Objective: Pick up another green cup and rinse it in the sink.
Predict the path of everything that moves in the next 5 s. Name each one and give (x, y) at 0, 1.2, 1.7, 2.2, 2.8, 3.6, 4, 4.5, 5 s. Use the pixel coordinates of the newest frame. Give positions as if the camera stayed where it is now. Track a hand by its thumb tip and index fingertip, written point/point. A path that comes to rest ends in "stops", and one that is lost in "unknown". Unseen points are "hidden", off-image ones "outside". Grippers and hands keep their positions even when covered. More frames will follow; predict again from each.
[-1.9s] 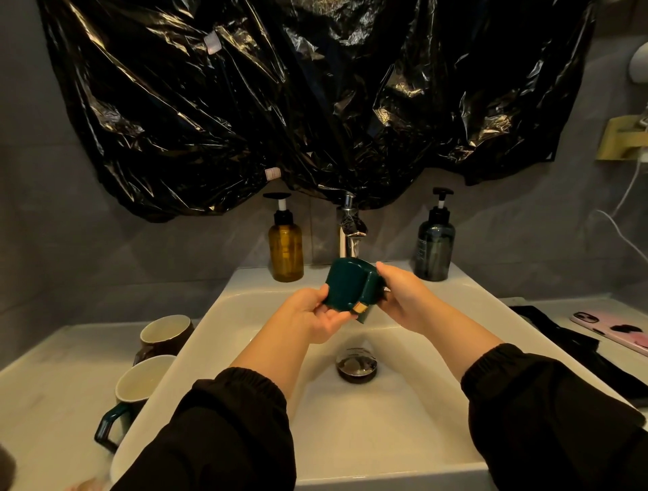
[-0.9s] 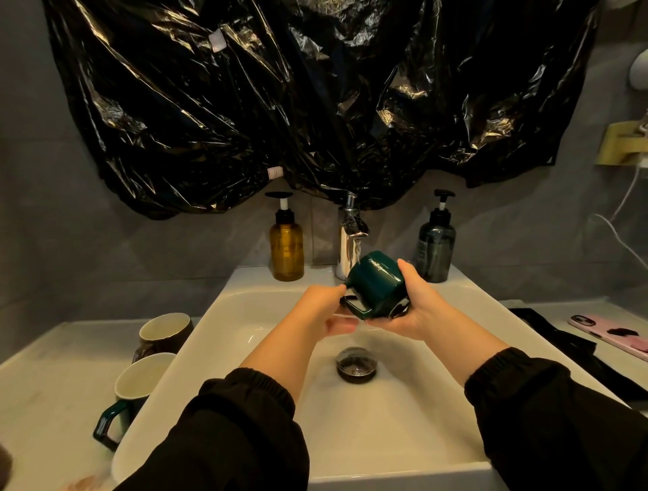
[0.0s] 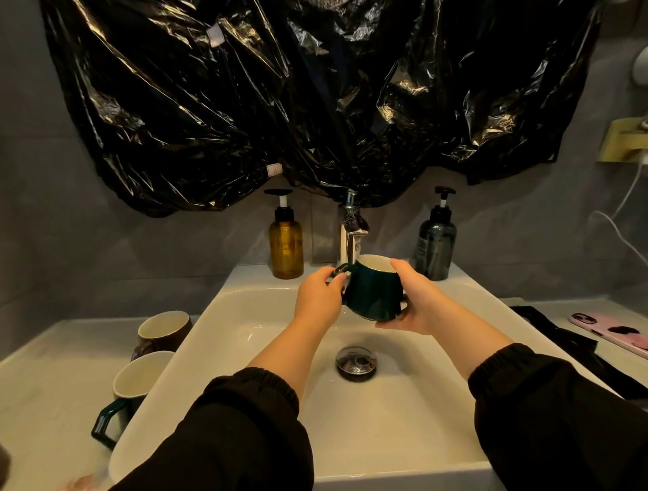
dark green mug: (374, 288) (388, 284) (373, 287) (369, 284) (359, 293) (359, 288) (376, 283) (377, 289) (372, 282)
left hand: (342, 271)/(342, 269) (352, 274)/(352, 258) (340, 270)/(337, 260) (334, 270)/(330, 259) (332, 272)/(332, 285) (333, 282)/(341, 299) (350, 280)/(357, 294) (355, 290)/(356, 293) (359, 294)/(338, 269)
right hand: (386, 265)/(390, 278) (406, 282)/(392, 290) (377, 285)/(379, 291) (381, 269)/(376, 286) (373, 266)/(368, 282) (379, 257)/(373, 272) (395, 255)/(384, 273) (394, 253)/(376, 284) (375, 263)/(382, 274)

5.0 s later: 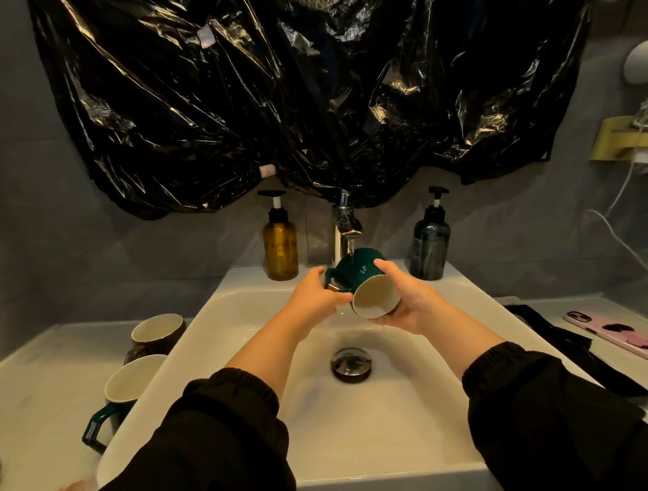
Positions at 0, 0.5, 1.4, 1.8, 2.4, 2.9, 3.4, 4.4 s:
dark green mug: (367, 282) (350, 279) (352, 287) (363, 284) (365, 274) (353, 281) (347, 278) (361, 293)
left hand: (353, 295)/(332, 269) (313, 285)/(326, 285) (315, 269)/(321, 267) (332, 267)/(335, 262) (336, 277)/(342, 275) (322, 280)/(328, 278) (312, 273)/(319, 284) (337, 284)/(339, 293)
right hand: (369, 264)/(377, 275) (345, 274)/(363, 253) (366, 259)/(367, 276) (372, 263)/(375, 273) (371, 271)/(367, 260) (357, 262)/(357, 264) (368, 251)/(359, 265) (370, 263)/(373, 291)

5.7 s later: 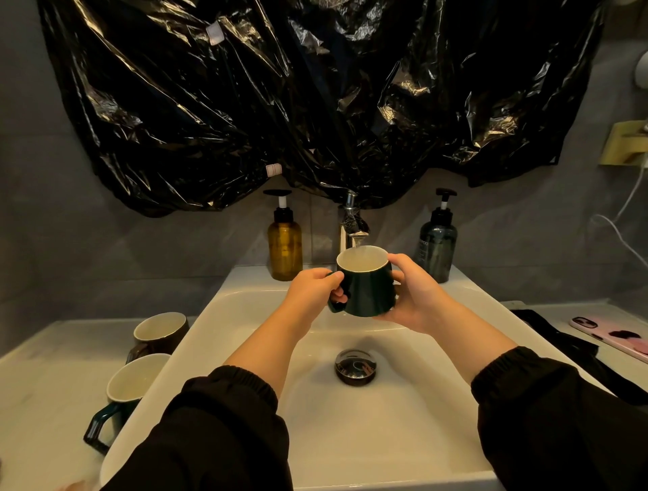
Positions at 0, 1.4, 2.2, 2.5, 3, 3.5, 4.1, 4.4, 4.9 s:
dark green mug: (366, 281) (356, 285) (355, 288) (352, 291) (357, 294) (381, 311) (370, 289) (372, 283) (373, 281)
chrome faucet lever: (350, 198) (336, 184) (336, 192) (335, 197) stops
left hand: (339, 273)/(345, 284) (334, 265)/(337, 279) (332, 266)/(335, 280) (324, 266)/(330, 277) (322, 281)/(326, 289) (358, 326)/(357, 326) (327, 341)/(338, 322) (327, 336)/(338, 318) (331, 323)/(338, 309)
right hand: (376, 259)/(369, 271) (332, 183)/(336, 191) (322, 191)/(331, 185) (341, 193)/(347, 183) (387, 268)/(368, 297) (396, 270)/(373, 301) (364, 286)/(383, 252) (367, 283)/(383, 248) (369, 291)/(386, 239)

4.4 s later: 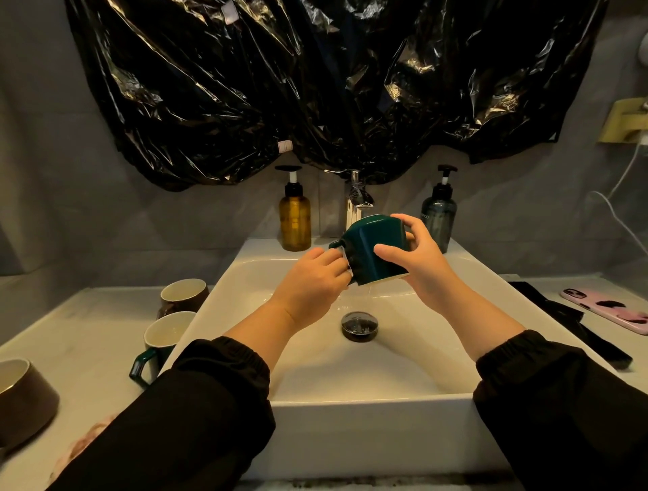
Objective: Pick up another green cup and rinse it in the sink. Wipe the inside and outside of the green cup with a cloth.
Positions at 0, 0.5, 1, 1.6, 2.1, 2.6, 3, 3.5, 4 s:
dark green mug: (376, 249) (377, 246) (382, 274) (190, 252) outside (173, 289) (359, 280) (351, 279) (356, 292)
pink patterned cloth: (84, 446) (84, 446) (84, 446) (84, 446) (74, 487) (249, 328) (407, 279) (365, 263) (364, 279)
left hand: (334, 296)/(344, 280) (338, 285)/(344, 272) (355, 306)/(356, 293) (146, 239)/(153, 258) outside (123, 264)/(123, 286) (325, 256)/(334, 261) (330, 259)/(342, 264) (340, 254)/(352, 269)
right hand: (371, 248)/(386, 218) (373, 252)/(389, 208) (376, 254)/(378, 260) (235, 243)/(240, 250) outside/(77, 464) (230, 303)/(223, 297) (407, 247)/(404, 246) (366, 258)/(364, 237) (360, 262)/(357, 263)

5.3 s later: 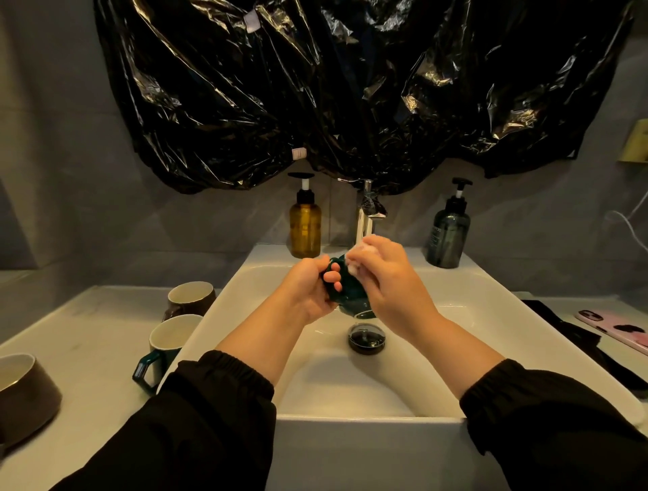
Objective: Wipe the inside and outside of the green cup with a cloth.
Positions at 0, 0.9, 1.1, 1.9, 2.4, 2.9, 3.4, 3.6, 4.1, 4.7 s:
dark green mug: (352, 289) (344, 265) (347, 269) (343, 266) (355, 258) (355, 249) (360, 254) (354, 253) (353, 241) (363, 254)
pink patterned cloth: (357, 259) (353, 267) (375, 255) (350, 290) (405, 271) (397, 270) (406, 256) (381, 262) (379, 298) (411, 260)
left hand: (328, 261)/(341, 267) (316, 249)/(327, 257) (315, 256)/(325, 261) (313, 268)/(316, 269) (313, 258)/(321, 259) (314, 256)/(326, 257) (321, 259)/(334, 261) (317, 258)/(328, 260) (313, 253)/(323, 255) (325, 257)/(337, 261)
right hand: (359, 264)/(349, 259) (355, 282)/(347, 280) (378, 261)/(372, 241) (353, 302)/(345, 294) (395, 255)/(396, 249) (386, 254)/(391, 249) (400, 247)/(402, 243) (371, 260)/(372, 248) (367, 276)/(366, 276) (397, 240)/(399, 236)

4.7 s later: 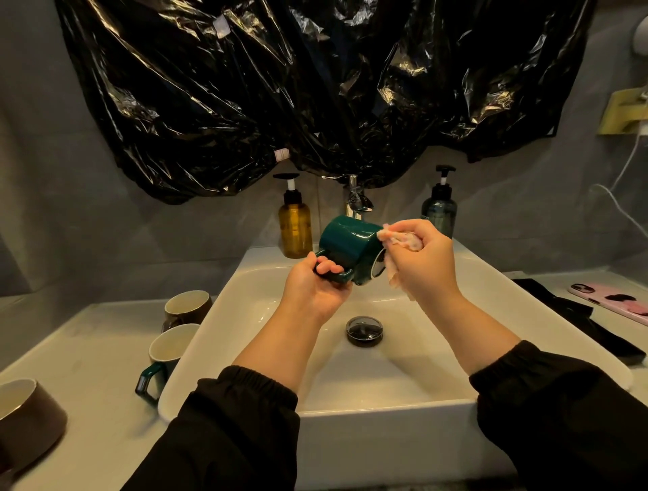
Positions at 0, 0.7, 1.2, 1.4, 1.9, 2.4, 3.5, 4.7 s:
dark green mug: (352, 249) (361, 248) (347, 279) (354, 276) (349, 269) (346, 268) (366, 259) (362, 300)
pink patterned cloth: (399, 251) (392, 291) (364, 260) (376, 243) (366, 241) (354, 242) (393, 235) (401, 276)
left hand: (315, 255)/(327, 259) (316, 253)/(327, 259) (316, 262)/(328, 273) (319, 260)/(330, 273) (310, 259)/(323, 268) (312, 257)/(327, 266) (313, 254)/(320, 267) (340, 267)/(345, 287)
right hand: (383, 233)/(386, 229) (389, 278)/(373, 277) (360, 266)/(348, 254) (370, 239)/(361, 237) (367, 238)/(353, 242) (356, 246)/(347, 242) (394, 222)/(375, 228) (389, 260)/(384, 265)

